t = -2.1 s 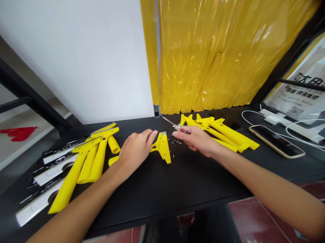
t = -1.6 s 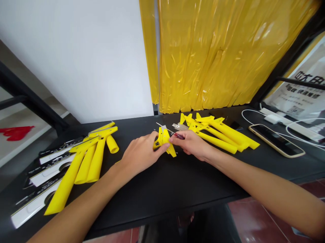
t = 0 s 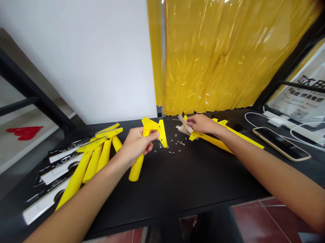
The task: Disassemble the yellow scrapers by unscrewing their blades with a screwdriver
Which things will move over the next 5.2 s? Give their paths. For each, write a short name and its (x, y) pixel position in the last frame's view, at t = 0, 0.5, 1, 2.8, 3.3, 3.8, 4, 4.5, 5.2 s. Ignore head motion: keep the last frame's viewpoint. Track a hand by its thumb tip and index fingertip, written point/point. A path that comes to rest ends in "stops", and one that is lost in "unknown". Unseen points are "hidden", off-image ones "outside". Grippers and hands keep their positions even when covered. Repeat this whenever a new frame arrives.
small screwdriver with dark red handle: (183, 120) (169, 135) hidden (212, 119) (177, 136) (181, 130) (181, 124) (175, 131) (172, 142)
yellow scraper handle: (142, 148) (146, 154) (150, 156) (232, 140) (237, 138) stops
yellow scraper clamp plate: (162, 134) (164, 136) (190, 118) (191, 121) stops
yellow scraper handle: (78, 175) (78, 175) (78, 175) hidden (93, 144) (91, 143) (113, 133) (140, 151) (142, 162)
metal scraper blade: hidden hidden hidden hidden hidden hidden (125, 110) (153, 121) (156, 130)
right hand: (187, 125)/(189, 128) (163, 143)/(173, 147) (191, 119)/(193, 122) (217, 122)/(214, 118) (179, 139)/(180, 136) (183, 132)/(185, 136) (183, 129)/(184, 136) (177, 133)/(173, 135) (174, 145)/(165, 142)

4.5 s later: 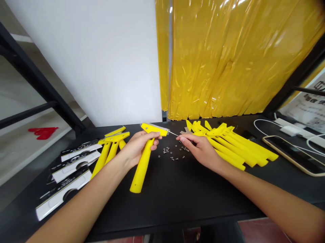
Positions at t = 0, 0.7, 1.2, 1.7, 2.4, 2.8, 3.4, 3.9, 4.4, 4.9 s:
small screwdriver with dark red handle: (179, 136) (176, 148) (184, 141) (182, 141) (181, 148) (185, 140) (190, 139) (189, 142) (191, 143) (188, 142)
yellow scraper handle: (145, 157) (147, 168) (159, 159) (151, 158) (150, 164) (150, 162) (156, 166) (156, 167) (157, 165) (156, 164)
metal scraper blade: (158, 126) (160, 135) (161, 127) (157, 126) (163, 132) (161, 129) (165, 134) (165, 137) (164, 135) (163, 135)
left hand: (163, 135)/(160, 136) (166, 132)/(166, 141) (156, 137)/(165, 137) (167, 137)/(165, 146) (167, 144)/(164, 153) (167, 142)/(163, 149) (171, 143)/(172, 154) (173, 145)/(173, 152) (171, 143)/(173, 155) (171, 143)/(172, 155)
right hand: (182, 139)/(177, 141) (179, 151)/(170, 147) (184, 143)/(177, 141) (184, 144)/(176, 143) (179, 149)/(187, 156) (189, 139)/(188, 132) (195, 136)/(192, 133) (194, 139)/(189, 136) (194, 141)/(190, 127) (192, 140)/(188, 132)

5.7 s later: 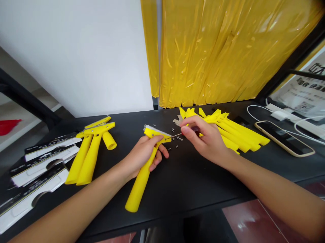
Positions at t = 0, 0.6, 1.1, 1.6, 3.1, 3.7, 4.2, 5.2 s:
small screwdriver with dark red handle: (181, 134) (184, 134) (185, 130) (192, 127) (185, 129) (182, 136) (182, 133) (184, 133)
yellow scraper handle: (145, 167) (146, 168) (144, 165) (150, 164) (156, 169) (158, 169) stops
metal scraper blade: (158, 130) (159, 130) (157, 128) (162, 127) (166, 130) (166, 132) stops
left hand: (165, 135)/(167, 154) (165, 135)/(166, 155) (164, 136)/(165, 147) (162, 134)/(164, 134) (169, 138)/(168, 139) stops
right hand: (183, 131)/(181, 127) (185, 132)/(180, 123) (188, 132)/(184, 124) (193, 128)/(192, 126) (188, 127)/(191, 129) (187, 140)/(182, 137) (187, 138)/(181, 128) (187, 134)/(182, 124)

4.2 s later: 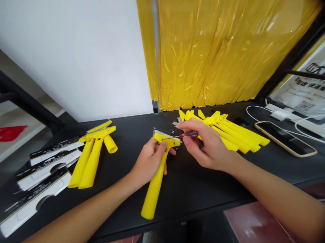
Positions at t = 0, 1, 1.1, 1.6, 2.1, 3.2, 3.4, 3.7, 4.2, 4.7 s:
small screwdriver with dark red handle: (180, 136) (182, 136) (181, 136) (181, 137) (182, 138) (181, 138) (181, 138) (182, 136) (184, 130) (209, 120)
yellow scraper handle: (158, 173) (158, 173) (158, 174) (158, 175) (158, 176) (158, 177) (158, 176) (158, 175) (155, 173) (145, 143)
left hand: (169, 142)/(168, 143) (170, 141)/(169, 143) (170, 142)/(169, 143) (169, 142)/(169, 144) (169, 142)/(169, 142) (169, 143)/(167, 143) (170, 143)/(167, 144) (171, 143)/(167, 144) (171, 140)/(168, 140) (160, 143)/(164, 135)
right hand: (185, 141)/(178, 131) (185, 137)/(180, 127) (186, 139)/(179, 127) (185, 137)/(180, 128) (186, 138)/(180, 127) (185, 136)/(181, 133) (185, 137)/(180, 127) (185, 135)/(181, 127) (188, 127)/(184, 130) (199, 119)/(197, 127)

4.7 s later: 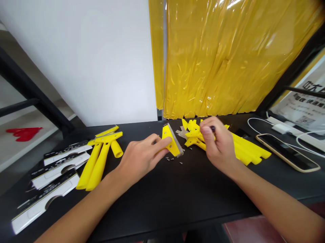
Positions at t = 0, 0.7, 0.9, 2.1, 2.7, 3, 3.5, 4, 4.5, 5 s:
small screwdriver with dark red handle: (211, 130) (185, 141) (185, 140) (196, 118) (177, 142) (175, 137) (178, 139) (202, 119) (207, 122) (195, 120)
yellow scraper handle: (151, 148) (155, 155) (154, 154) (151, 150) (152, 154) (152, 154) (153, 154) (152, 149) (149, 148) (146, 150)
metal scraper blade: (176, 139) (180, 147) (180, 146) (195, 124) (195, 127) stops
yellow scraper clamp plate: (171, 140) (173, 148) (172, 148) (168, 143) (169, 146) (169, 146) (171, 146) (195, 116) (201, 123) (189, 122)
left hand: (165, 149)/(169, 141) (168, 156)/(170, 142) (167, 156)/(170, 143) (172, 156)/(167, 137) (169, 160)/(166, 143) (169, 162)/(166, 142) (165, 156)/(168, 143) (161, 149)/(169, 146) (159, 149)/(166, 143) (157, 148)/(161, 136)
right hand: (202, 128)/(200, 136) (177, 144)/(184, 152) (178, 142)/(186, 151) (194, 123)/(198, 125) (168, 149)/(174, 151) (171, 164)/(166, 127) (175, 164)/(168, 131) (191, 127)/(197, 108) (201, 134)/(201, 114) (188, 130)/(189, 112)

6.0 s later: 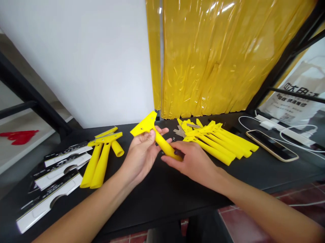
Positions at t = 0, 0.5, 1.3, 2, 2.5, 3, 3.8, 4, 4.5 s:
small screwdriver with dark red handle: (177, 153) (193, 137) (221, 108) (186, 121) (184, 129) (179, 130) (177, 136) (170, 150) (171, 150)
yellow scraper handle: (159, 138) (225, 138) stops
yellow scraper with blade: (103, 161) (101, 165) (126, 143) (143, 149) (140, 156) (142, 156) (141, 155) (141, 158) (140, 155)
left hand: (156, 130)/(161, 133) (121, 137)/(109, 141) (134, 128)/(135, 130) (151, 128)/(155, 146) (159, 135)/(153, 142) (160, 136)/(153, 147) (156, 137)/(148, 146) (156, 137)/(146, 148) (154, 137)/(148, 145)
right hand: (162, 161)/(169, 159) (223, 139)/(226, 137) (221, 107)/(213, 107) (195, 118)/(192, 118) (190, 129)/(188, 127) (185, 132)/(184, 130) (173, 147)/(191, 154) (174, 147)/(195, 149) (173, 149)/(174, 151)

